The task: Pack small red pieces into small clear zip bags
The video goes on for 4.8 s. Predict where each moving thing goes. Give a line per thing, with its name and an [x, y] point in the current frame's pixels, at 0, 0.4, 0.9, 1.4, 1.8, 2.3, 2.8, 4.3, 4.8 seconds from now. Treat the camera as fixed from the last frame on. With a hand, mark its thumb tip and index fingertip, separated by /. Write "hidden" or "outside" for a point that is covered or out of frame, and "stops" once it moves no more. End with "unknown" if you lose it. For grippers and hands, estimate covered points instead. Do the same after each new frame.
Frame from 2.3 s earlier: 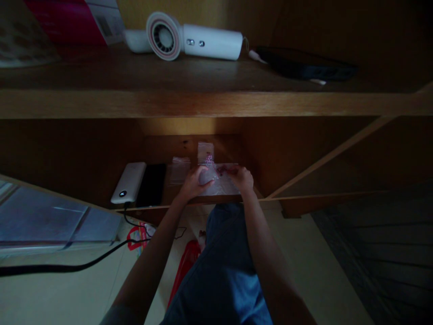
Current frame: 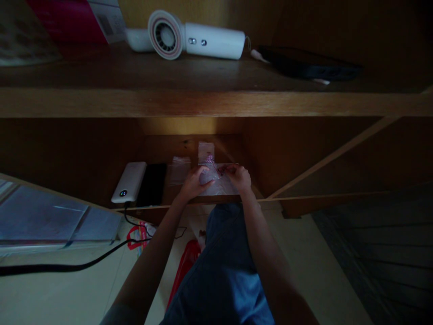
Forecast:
small clear zip bag: [208, 174] [209, 174] [209, 174] [205, 173] [205, 171] [206, 176] [207, 181] [212, 183] [212, 178]
left hand: [213, 182]/[210, 172] [213, 181]/[210, 172] [213, 181]/[210, 172] [211, 179]/[207, 167] [213, 180]/[203, 159] [198, 167]/[200, 171] [200, 169]/[200, 172] [214, 173]/[212, 175] [208, 168]/[210, 173]
right hand: [226, 171]/[226, 170] [225, 169]/[224, 169] [220, 170]/[219, 172] [214, 174]/[214, 175] [215, 171]/[215, 171] [215, 171]/[215, 171] [215, 174]/[214, 165] [214, 174]/[216, 166] [218, 168]/[220, 160]

